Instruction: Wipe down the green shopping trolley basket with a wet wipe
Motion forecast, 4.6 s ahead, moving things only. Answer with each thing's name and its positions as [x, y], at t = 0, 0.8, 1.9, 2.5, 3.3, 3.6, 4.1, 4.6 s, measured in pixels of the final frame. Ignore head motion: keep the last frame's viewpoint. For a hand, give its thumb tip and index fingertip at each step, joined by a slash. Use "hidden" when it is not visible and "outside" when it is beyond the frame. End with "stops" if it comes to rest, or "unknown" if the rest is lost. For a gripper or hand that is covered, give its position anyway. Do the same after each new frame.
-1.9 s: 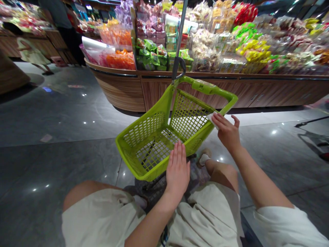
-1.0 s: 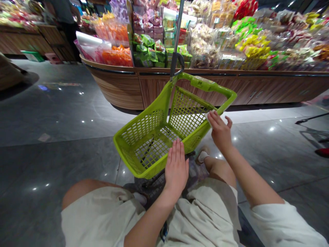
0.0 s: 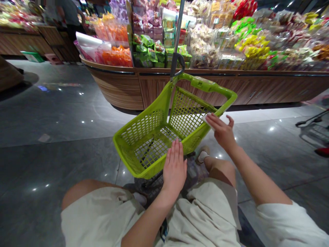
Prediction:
green shopping trolley: [171, 130] [171, 129] [173, 129] [165, 128] stops
white wet wipe: [207, 119] [195, 127] [205, 120] [165, 138] [175, 135] [184, 129] [196, 120] [198, 120]
left hand: [186, 159]/[181, 142] [186, 159]/[181, 142] [175, 160]/[172, 144] [170, 162]/[163, 144] [168, 162]/[160, 145] [172, 163]/[163, 145] stops
right hand: [215, 129]/[203, 119] [202, 137]/[192, 126] [212, 129]/[204, 118] [177, 149]/[164, 140] [188, 141]/[176, 133] [191, 142]/[181, 129] [200, 135]/[190, 122] [201, 133]/[192, 121]

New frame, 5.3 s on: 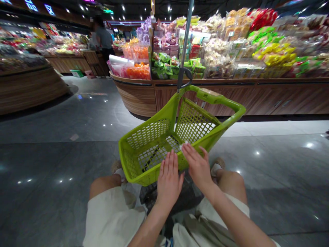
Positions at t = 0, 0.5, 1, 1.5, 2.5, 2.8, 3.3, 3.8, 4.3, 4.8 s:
white wet wipe: [184, 146] [191, 141] [196, 138] [211, 130] [209, 130] [184, 146] [184, 146] [183, 146] [187, 143] [179, 147]
left hand: [182, 171]/[176, 153] [184, 171]/[177, 153] [184, 172]/[176, 153] [184, 172]/[177, 154] [183, 172]/[176, 154] [181, 172]/[175, 154] [181, 172]/[175, 154] [180, 172]/[174, 154] [178, 172]/[173, 154] [171, 170]/[167, 154]
right hand: [194, 158]/[182, 146] [200, 155]/[188, 141] [204, 152]/[193, 139] [214, 145]/[204, 132] [211, 145]/[200, 133] [198, 154]/[185, 144] [200, 155]/[186, 145] [196, 156]/[183, 145] [199, 153]/[187, 142] [192, 157]/[179, 147]

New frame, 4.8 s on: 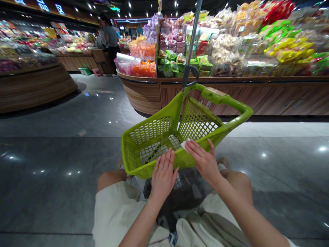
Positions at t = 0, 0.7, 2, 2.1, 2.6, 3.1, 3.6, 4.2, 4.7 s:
green shopping trolley: [178, 134] [168, 134] stops
white wet wipe: [185, 145] [190, 135] [223, 120] [222, 119] [221, 120] [226, 118] [230, 118] [220, 120] [224, 118]
left hand: [177, 167]/[174, 151] [184, 158]/[179, 140] [196, 155]/[187, 135] stops
right hand: [198, 155]/[185, 145] [199, 147]/[187, 136] [229, 134]/[217, 121] [224, 134]/[214, 121] [227, 132]/[216, 120] [230, 131]/[219, 119] [232, 131]/[221, 118] [222, 134]/[213, 121] [226, 132]/[216, 120]

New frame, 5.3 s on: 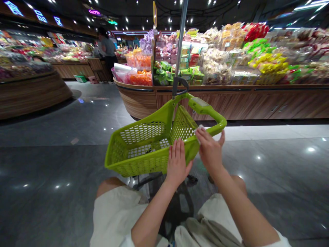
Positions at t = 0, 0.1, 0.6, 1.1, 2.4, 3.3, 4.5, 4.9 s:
white wet wipe: [198, 129] [187, 135] [186, 136] [186, 135] [218, 122] [217, 122] [187, 136] [206, 125]
right hand: [204, 142]/[193, 131] [193, 147]/[182, 138] [195, 148]/[184, 138] [194, 147]/[183, 139] [220, 137]/[211, 124] [219, 137]/[210, 125] [193, 145]/[183, 138] [210, 137]/[200, 128]

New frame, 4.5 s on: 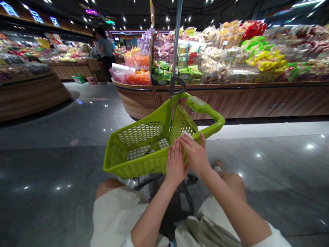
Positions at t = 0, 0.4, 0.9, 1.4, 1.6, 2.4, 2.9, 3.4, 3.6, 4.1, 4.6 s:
white wet wipe: [186, 135] [205, 125] [205, 124] [214, 121] [188, 135] [203, 126] [193, 130] [194, 130] [200, 130] [203, 128] [197, 131]
right hand: [192, 144]/[182, 137] [209, 136]/[198, 127] [210, 136]/[199, 126] [219, 134]/[208, 124] [200, 146]/[188, 137] [210, 141]/[199, 130] [199, 142]/[189, 134] [199, 141]/[190, 134] [211, 135]/[198, 130] [213, 134]/[200, 129] [207, 140]/[195, 133]

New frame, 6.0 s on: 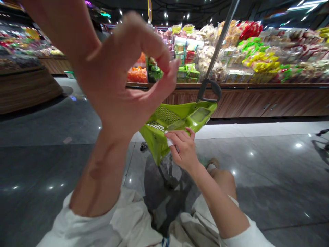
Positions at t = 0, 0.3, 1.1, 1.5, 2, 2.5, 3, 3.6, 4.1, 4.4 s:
white wet wipe: [169, 140] [163, 139] [167, 148] [174, 145] [192, 132] [172, 134] [169, 138] [180, 134] [170, 138] [173, 134]
right hand: [171, 143]/[164, 137] [171, 147]/[160, 140] [179, 148]/[166, 133] [188, 147]/[173, 133] [194, 144]/[182, 128] [186, 148]/[173, 134] [183, 150]/[169, 136] [188, 146]/[176, 131] [182, 150]/[169, 137] [188, 147]/[176, 132]

